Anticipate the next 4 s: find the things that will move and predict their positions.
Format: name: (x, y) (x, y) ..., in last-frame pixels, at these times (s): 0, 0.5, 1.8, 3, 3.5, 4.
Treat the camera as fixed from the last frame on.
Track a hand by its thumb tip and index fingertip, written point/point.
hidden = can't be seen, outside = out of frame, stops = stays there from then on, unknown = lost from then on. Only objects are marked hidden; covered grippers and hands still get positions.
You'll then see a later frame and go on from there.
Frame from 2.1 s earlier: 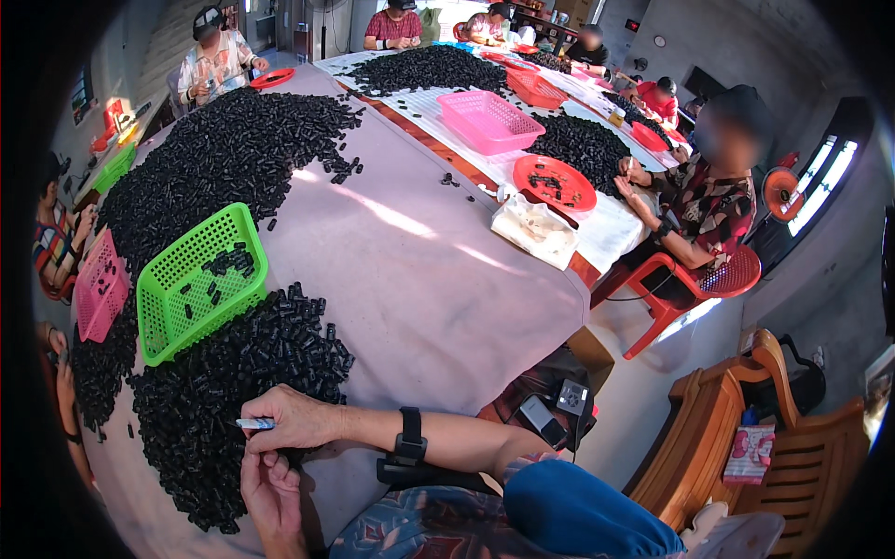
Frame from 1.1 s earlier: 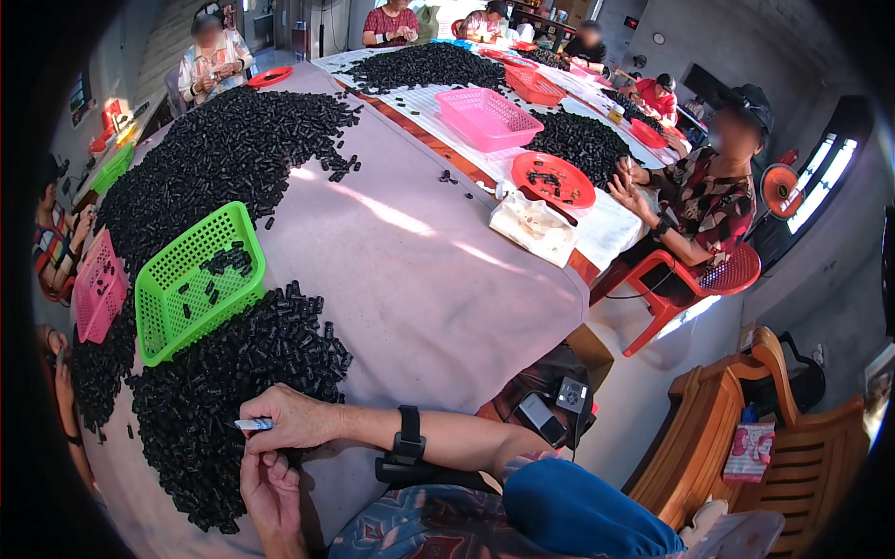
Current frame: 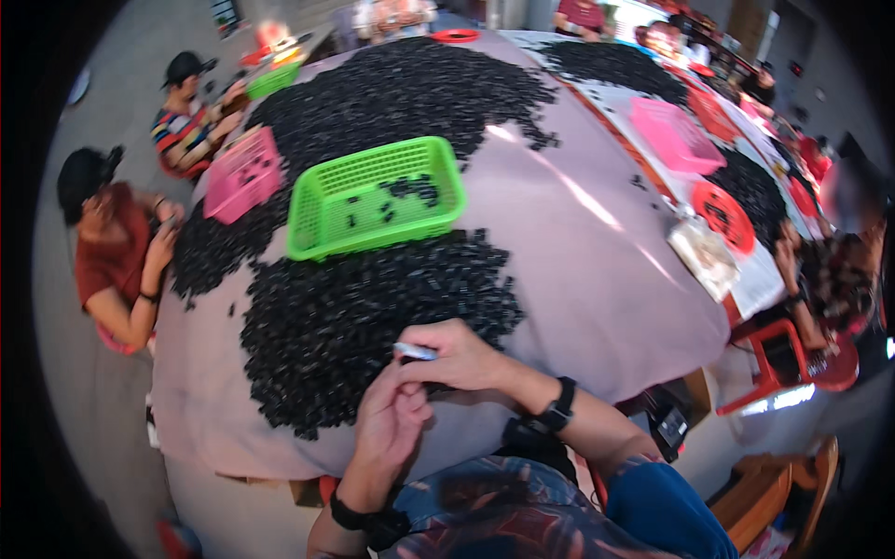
small knife with white and blue handle: (414, 351) (420, 350) (459, 271) (427, 295) (441, 302) (448, 289)
left hand: (398, 364)/(407, 360) (394, 361)/(408, 360) (414, 369)/(423, 373) (402, 373)/(408, 373) (420, 372)/(427, 373) (416, 369)/(425, 371)
right hand: (404, 372)/(405, 362) (405, 369)/(406, 359) (458, 282)/(464, 267) (444, 312)/(444, 296) (457, 312)/(452, 298) (449, 306)/(444, 294)

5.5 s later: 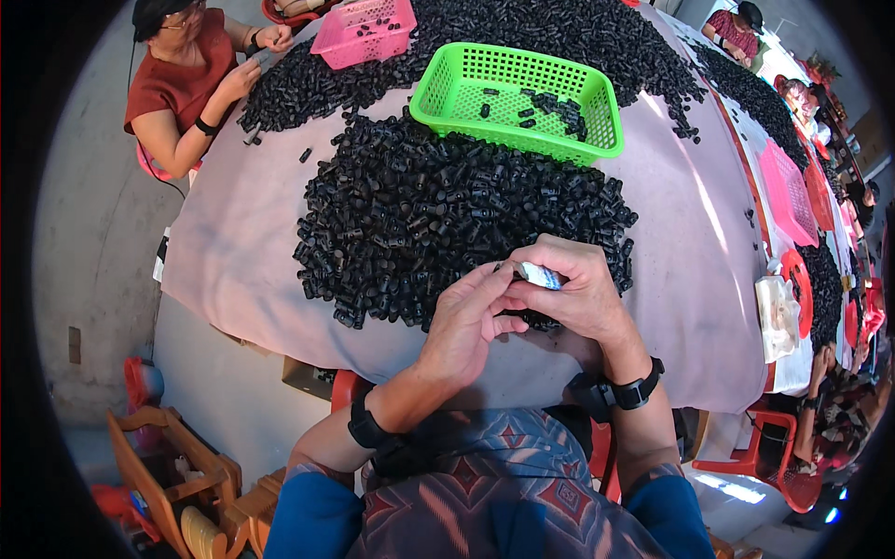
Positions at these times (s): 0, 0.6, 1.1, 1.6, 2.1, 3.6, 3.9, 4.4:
small knife with white and blue handle: (538, 275) (537, 274) (547, 265) (546, 262) (549, 265) (554, 259) (555, 253) (529, 275)
small black plastic part: (505, 267) (513, 268) (518, 269) (523, 271) (524, 273) (521, 283) (518, 274) (498, 260)
left hand: (500, 272)/(515, 271) (500, 275)/(520, 284) (508, 280)/(525, 284) (504, 275)/(518, 286) (502, 276)/(517, 289) (508, 276)/(521, 284) (505, 271)/(520, 275) (481, 258)/(498, 259)
right hand: (517, 289)/(517, 264) (518, 289)/(526, 269) (525, 286)/(527, 275) (517, 281)/(520, 265) (519, 280)/(520, 267) (526, 281)/(518, 272) (526, 272)/(520, 257) (522, 285)/(523, 271)

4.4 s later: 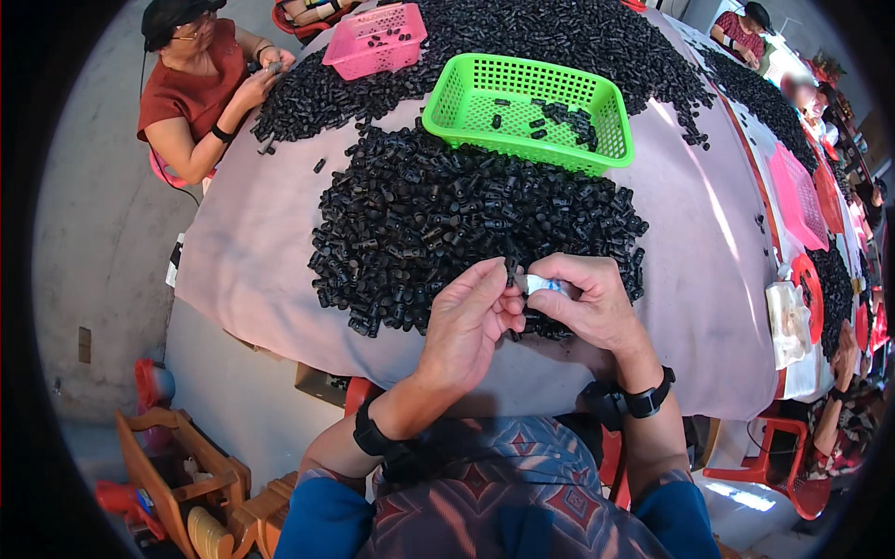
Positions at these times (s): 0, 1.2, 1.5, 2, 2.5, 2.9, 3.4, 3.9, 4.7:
small knife with white and blue handle: (541, 285) (545, 288) (544, 289) (567, 255) (544, 288) (560, 265) (547, 287) (545, 284) (557, 274)
small black plastic part: (510, 270) (512, 272) (514, 273) (525, 281) (514, 273) (518, 280) (513, 275) (515, 279) (529, 301)
left hand: (494, 269)/(511, 269) (496, 270)/(512, 276) (496, 269)/(512, 278) (508, 278)/(529, 286) (495, 271)/(509, 276) (503, 274)/(519, 278) (495, 269)/(511, 281) (498, 273)/(512, 283) (519, 288)/(534, 291)
right hand: (534, 295)/(535, 281) (532, 297)/(537, 289) (532, 297)/(537, 290) (553, 267)/(558, 263) (533, 295)/(540, 290) (547, 277)/(553, 273) (533, 294)/(540, 290) stops

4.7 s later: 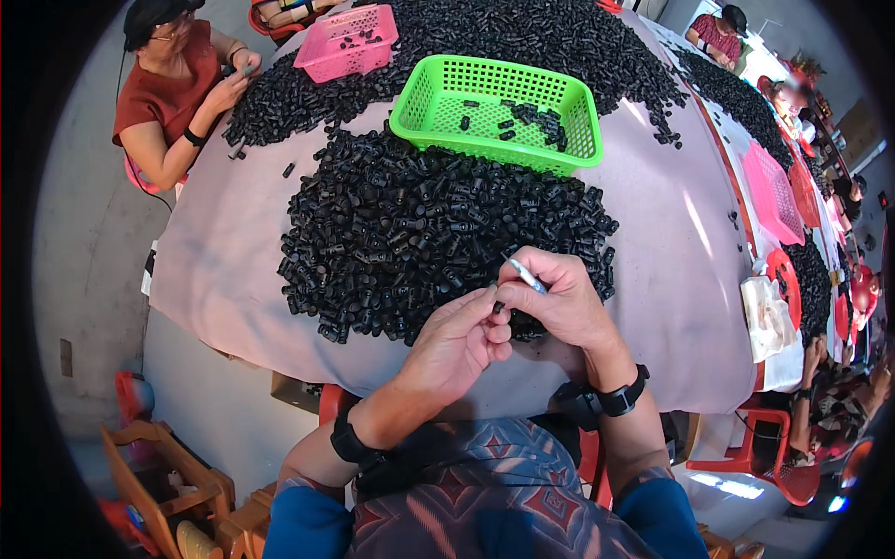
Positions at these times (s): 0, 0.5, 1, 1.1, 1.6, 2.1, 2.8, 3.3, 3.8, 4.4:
small knife with white and blue handle: (526, 275) (600, 116) (549, 233) (547, 235) (548, 233) (539, 259) (521, 282) (537, 273) (534, 273) (541, 265)
small black plastic part: (498, 303) (560, 105) hidden hidden hidden hidden hidden hidden hidden hidden
small black plastic part: hidden hidden hidden hidden hidden (502, 273) (491, 282) (506, 287) (507, 280) (508, 294)
left hand: (487, 290)/(503, 293) (485, 285)/(507, 301) (492, 293)/(502, 300) (495, 295)/(505, 303) (496, 297)/(506, 301) (489, 282)/(498, 268) (475, 280)/(483, 272) (490, 291)/(498, 289) (487, 288)/(502, 289) (492, 290)/(511, 295)
right hand: (498, 294)/(505, 287) (577, 117)/(589, 103) (552, 249)/(552, 238) (551, 246)/(551, 236) (553, 247)/(557, 240) (513, 277)/(512, 274) (494, 296)/(501, 284) (508, 292)/(510, 283) (503, 293)/(502, 273) (510, 277)/(507, 280)

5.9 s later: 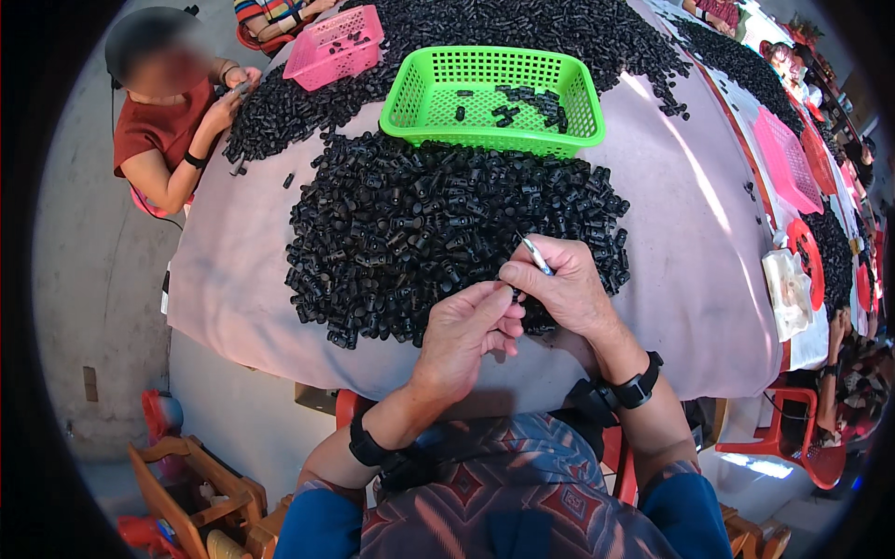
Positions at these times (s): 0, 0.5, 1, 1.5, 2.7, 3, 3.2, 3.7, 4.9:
small knife with white and blue handle: (536, 256) (532, 267) (534, 264) (513, 281) (527, 266) (516, 287) (516, 289) (542, 246) (531, 272)
small black plastic part: (516, 293) (506, 278) (506, 278) (478, 275) (482, 278) (479, 276) (481, 280) (488, 283) (503, 285)
left hand: (500, 288)/(519, 293) (486, 284)/(506, 297) (493, 287)/(508, 304) (460, 269)/(483, 285) (465, 274)/(491, 290) (459, 273)/(482, 293) (463, 275)/(484, 295) (470, 277)/(495, 300) (488, 285)/(506, 304)
right hand: (502, 274)/(511, 278) (502, 285)/(501, 275) (506, 285)/(502, 277) (505, 292)/(505, 279) (519, 272)/(525, 268) (502, 299)/(508, 291) (502, 300)/(508, 292) (533, 258)/(538, 257) (503, 288)/(504, 280)

